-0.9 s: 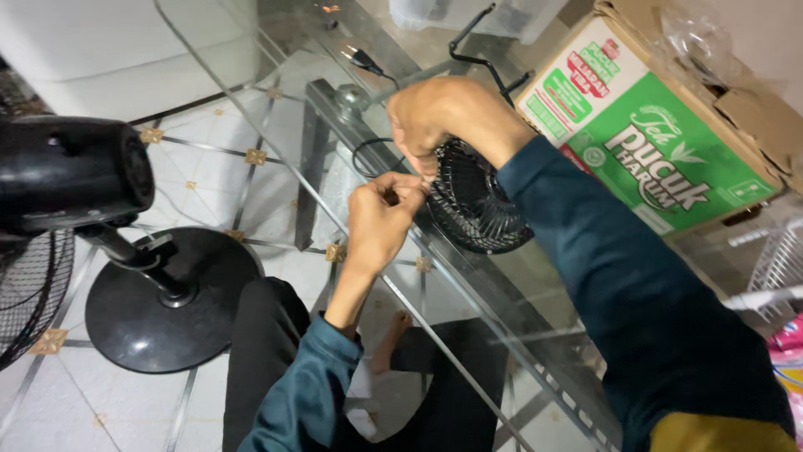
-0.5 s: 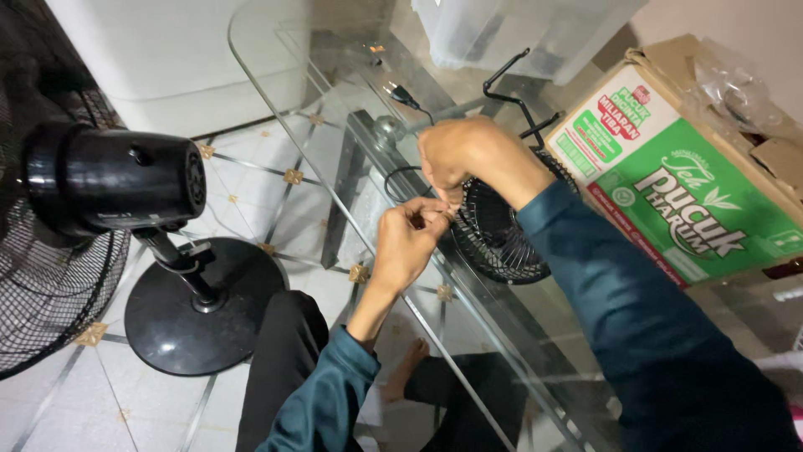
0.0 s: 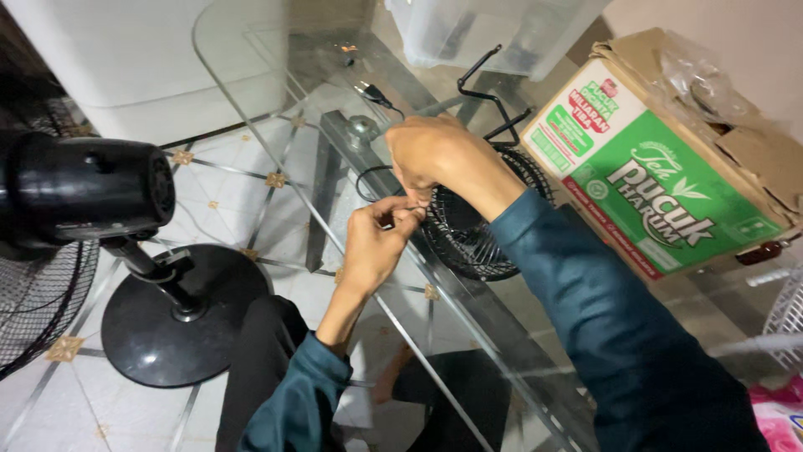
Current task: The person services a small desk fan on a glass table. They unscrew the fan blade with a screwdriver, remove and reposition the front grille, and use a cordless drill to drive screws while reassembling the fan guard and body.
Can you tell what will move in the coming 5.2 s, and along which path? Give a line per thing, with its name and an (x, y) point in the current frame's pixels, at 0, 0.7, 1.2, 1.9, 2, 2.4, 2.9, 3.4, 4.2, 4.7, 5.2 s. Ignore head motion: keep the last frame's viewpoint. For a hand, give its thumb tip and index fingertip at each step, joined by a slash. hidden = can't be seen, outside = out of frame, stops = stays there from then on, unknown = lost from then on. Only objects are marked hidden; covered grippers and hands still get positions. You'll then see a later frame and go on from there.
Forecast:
right hand: (429, 199)/(415, 190) (432, 198)/(414, 194) (432, 201)/(413, 192) (422, 199)/(415, 174) (419, 192)/(407, 167) (419, 190)/(409, 163) (415, 191)/(405, 160) (421, 197)/(410, 172) (411, 181)/(401, 161) (605, 215)/(605, 204) (590, 273)/(602, 239)

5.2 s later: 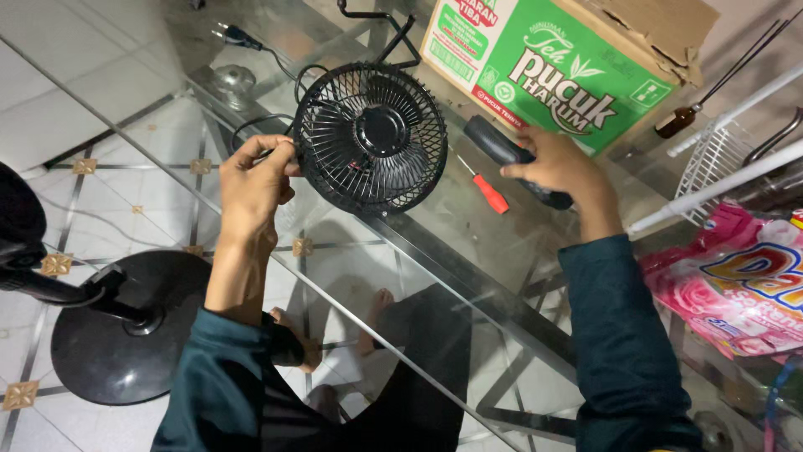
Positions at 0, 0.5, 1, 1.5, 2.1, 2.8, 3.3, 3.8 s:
black cordless drill with orange trigger: (518, 162) (535, 152) (631, 10) outside outside outside (306, 1) (278, 4)
left hand: (288, 145)/(291, 145) (295, 154)/(295, 147) (293, 153)/(292, 147) (296, 154)/(293, 146) stops
right hand: (505, 174)/(512, 137) (516, 164)/(534, 132) (603, 15)/outside outside outside outside (268, 16)/outside (246, 17)/outside

